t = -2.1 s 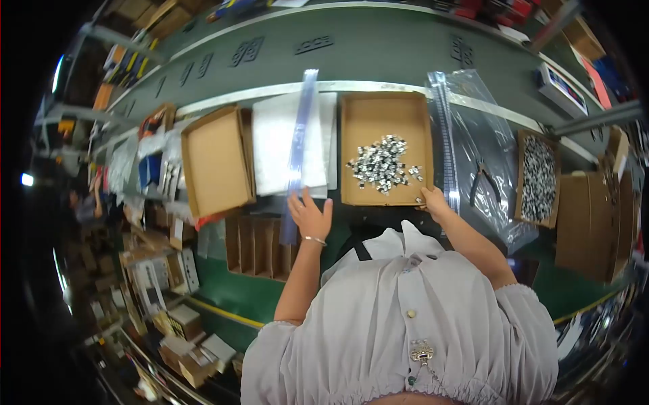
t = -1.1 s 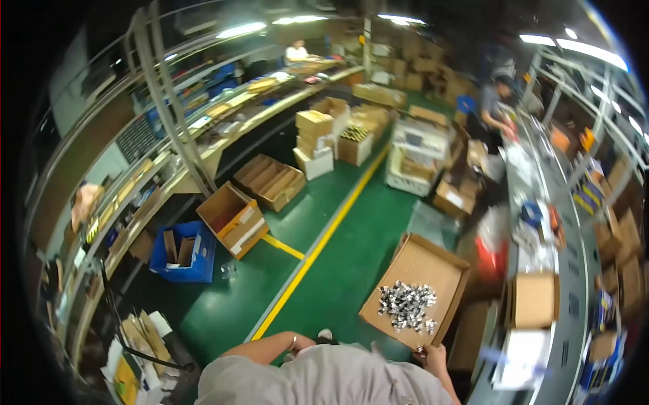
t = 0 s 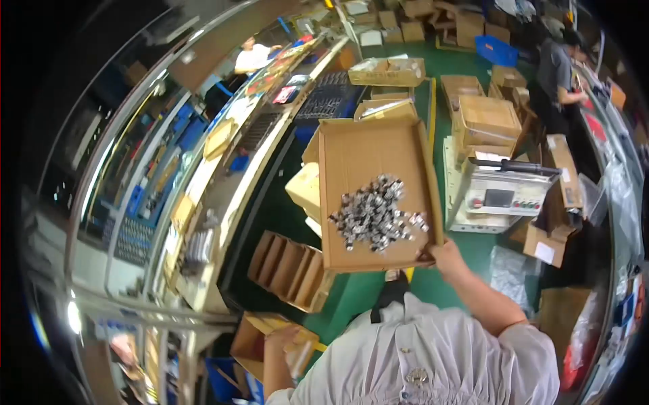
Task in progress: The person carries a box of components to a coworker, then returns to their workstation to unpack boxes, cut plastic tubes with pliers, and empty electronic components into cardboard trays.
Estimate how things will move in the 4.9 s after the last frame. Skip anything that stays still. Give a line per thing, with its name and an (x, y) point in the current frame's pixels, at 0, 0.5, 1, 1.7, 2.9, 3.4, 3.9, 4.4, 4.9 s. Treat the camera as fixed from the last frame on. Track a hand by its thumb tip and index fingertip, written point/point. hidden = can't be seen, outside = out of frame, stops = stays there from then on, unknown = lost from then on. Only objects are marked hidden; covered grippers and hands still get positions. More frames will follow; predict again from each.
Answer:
shallow cardboard tray of components: (377, 194) (472, 143) (474, 103) (458, 51) (386, 42) (341, 72) (294, 93) (302, 103) (308, 106)
left hand: (297, 336)/(301, 331) (396, 132)/(395, 133) (331, 169)/(331, 170) (411, 111)/(410, 115) (427, 60)/(427, 64) (425, 94)/(427, 98) unknown
right hand: (426, 247)/(422, 240) (492, 161)/(490, 158) (482, 98)/(480, 99) (463, 52)/(464, 53) (406, 31)/(404, 32) (369, 36)/(367, 38) (328, 48)/(326, 50) (326, 58)/(324, 60) (327, 63)/(325, 64)

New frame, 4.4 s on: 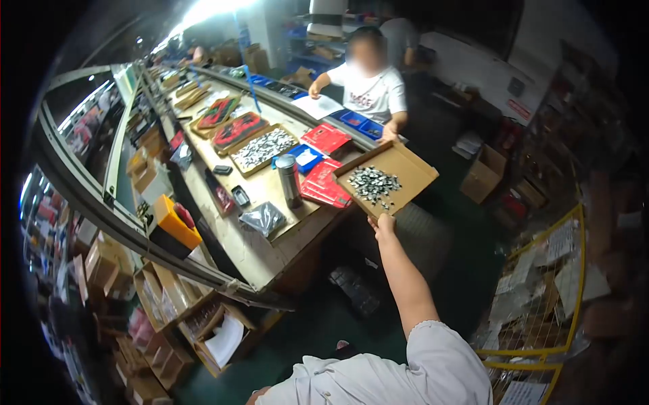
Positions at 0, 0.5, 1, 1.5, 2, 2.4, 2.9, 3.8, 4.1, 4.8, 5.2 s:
shallow cardboard tray of components: (386, 180) (385, 192) (309, 81) (309, 81) (309, 81) (309, 81) (309, 81) (309, 81) (309, 81) hidden hidden
right hand: (380, 212)/(378, 207) (364, 212)/(361, 207) (360, 192)/(353, 197) (341, 364)/(344, 363) (280, 388)/(287, 390) (244, 390)/(252, 388) (206, 383)/(212, 383) (181, 331)/(187, 334) (172, 288)/(176, 291) (169, 210)/(173, 210) (124, 166)/(124, 168)

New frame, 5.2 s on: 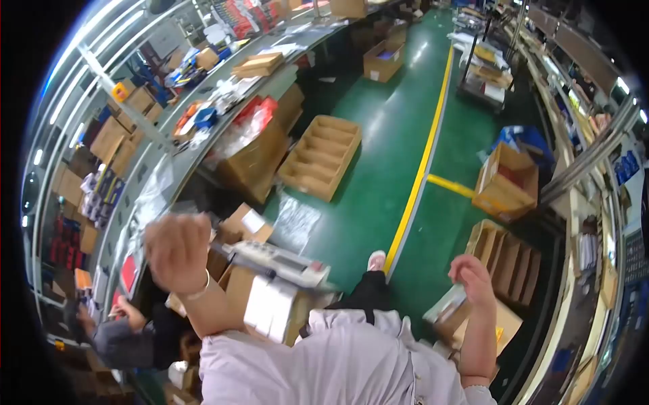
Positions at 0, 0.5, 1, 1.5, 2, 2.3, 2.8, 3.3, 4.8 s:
shallow cardboard tray: (258, 65) (258, 65) (258, 65) (253, 86) (256, 83) (263, 42) (295, 69) (302, 52) (302, 52)
bundle of plastic component tubes: hidden hidden hidden (314, 45) (314, 45) (314, 45) (314, 45) (314, 45) (310, 67)
left hand: (171, 247)/(169, 254) outside unknown
right hand: (466, 268)/(460, 266) (546, 37)/(537, 33) unknown

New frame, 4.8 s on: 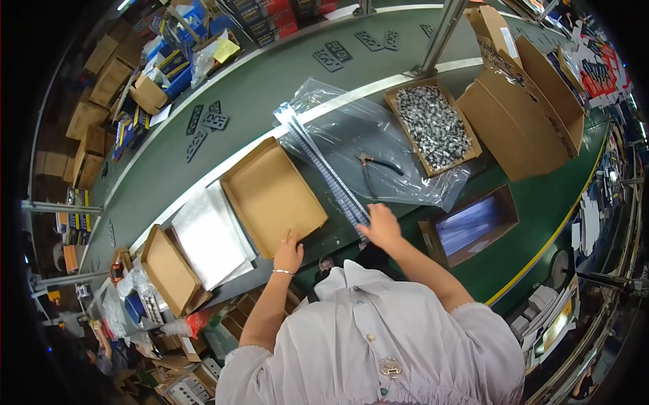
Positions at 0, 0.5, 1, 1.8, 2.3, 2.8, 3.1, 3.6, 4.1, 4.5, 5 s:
bundle of plastic component tubes: (324, 172) (332, 164) (302, 166) (358, 191) (423, 195) (430, 201) (440, 203) (489, 193) (492, 186) (497, 192) (504, 204)
black-handled pliers: (373, 171) (373, 171) (373, 171) (473, 185) (533, 227) (525, 228) (532, 219) (565, 207) (571, 213) (591, 201) (591, 200)
left hand: (300, 246)/(298, 235) (318, 196)/(321, 194) (278, 204)/(297, 203) (323, 244)/(330, 241) (376, 225)/(381, 225) (383, 228)/(384, 228) (402, 225)/(401, 228) (458, 218)/(455, 219) (466, 204)/(462, 206) (469, 207)/(467, 205) (477, 213)/(474, 208)
right hand: (367, 225)/(375, 208) (361, 229)/(365, 225) (374, 191)/(388, 164) (459, 204)/(487, 185) (506, 237)/(532, 232) (503, 239)/(518, 238) (506, 233)/(515, 231) (537, 224)/(551, 219) (546, 220)/(541, 220) (567, 219)/(579, 208) (566, 223)/(581, 206)

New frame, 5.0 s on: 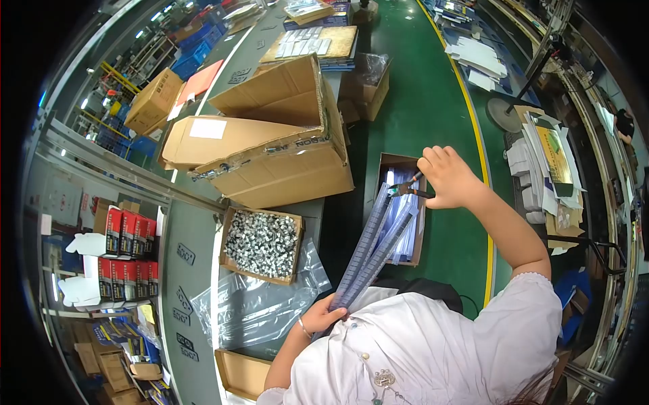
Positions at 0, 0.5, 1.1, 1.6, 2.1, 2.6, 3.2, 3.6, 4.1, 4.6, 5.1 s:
bundle of plastic component tubes: (371, 253) (375, 261) (316, 321) outside outside outside outside outside outside outside outside
black-handled pliers: (411, 187) (413, 197) (429, 230) (404, 263) (286, 330) (287, 342) stops
small black and silver electronic component: hidden hidden hidden hidden hidden hidden (273, 327) outside outside outside (304, 252)
left hand: (346, 311)/(348, 300) (349, 317)/(352, 304) (334, 365)/(335, 357) outside outside outside outside outside outside outside outside
right hand: (433, 196)/(427, 165) (429, 204)/(425, 192) (425, 230)/(432, 227) (412, 256)/(420, 249) (303, 327)/(297, 312) (291, 276)/(288, 278) (279, 327)/(275, 322) outside/(290, 404) outside outside (305, 255)/(301, 247)

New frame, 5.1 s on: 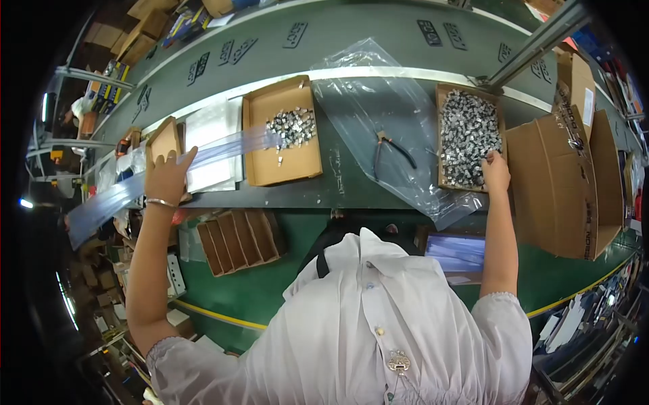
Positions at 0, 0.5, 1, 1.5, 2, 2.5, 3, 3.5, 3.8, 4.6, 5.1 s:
shallow cardboard tray: (281, 132) (281, 132) (281, 132) (300, 125) (411, 104) (480, 116) (513, 109) stops
bundle of plastic component tubes: (169, 174) (205, 158) (205, 92) (173, 118) (210, 114) (305, 99) (476, 208) (488, 256) hidden hidden hidden
large open cardboard box: (563, 182) (563, 182) (563, 182) (563, 182) (563, 182) (563, 182) (563, 182) (563, 182) (591, 154) (588, 163) (592, 167)
long cardboard carton with white label: (580, 99) (580, 99) (580, 99) (580, 99) (580, 99) (580, 99) (580, 99) (580, 99) (580, 99) (556, 106) (563, 107)
left hand: (176, 168)/(195, 146) (192, 171)/(196, 153) (198, 82)/(204, 75) (166, 108)/(167, 106) (189, 97)/(194, 94) (291, 76)/(300, 71) (481, 215)/(481, 213) (591, 168)/(605, 164) (565, 173)/(572, 170) (549, 178)/(554, 177) (555, 178)/(557, 178)
right hand: (484, 158)/(489, 153) (362, 103)/(360, 98) (313, 135)/(315, 116) (345, 151)/(352, 147) (450, 150)/(455, 144) (508, 149)/(513, 147) (456, 290)/(469, 280) (475, 277)/(484, 283) (604, 253)/(609, 249) (582, 116)/(575, 117) (581, 132)/(581, 114)

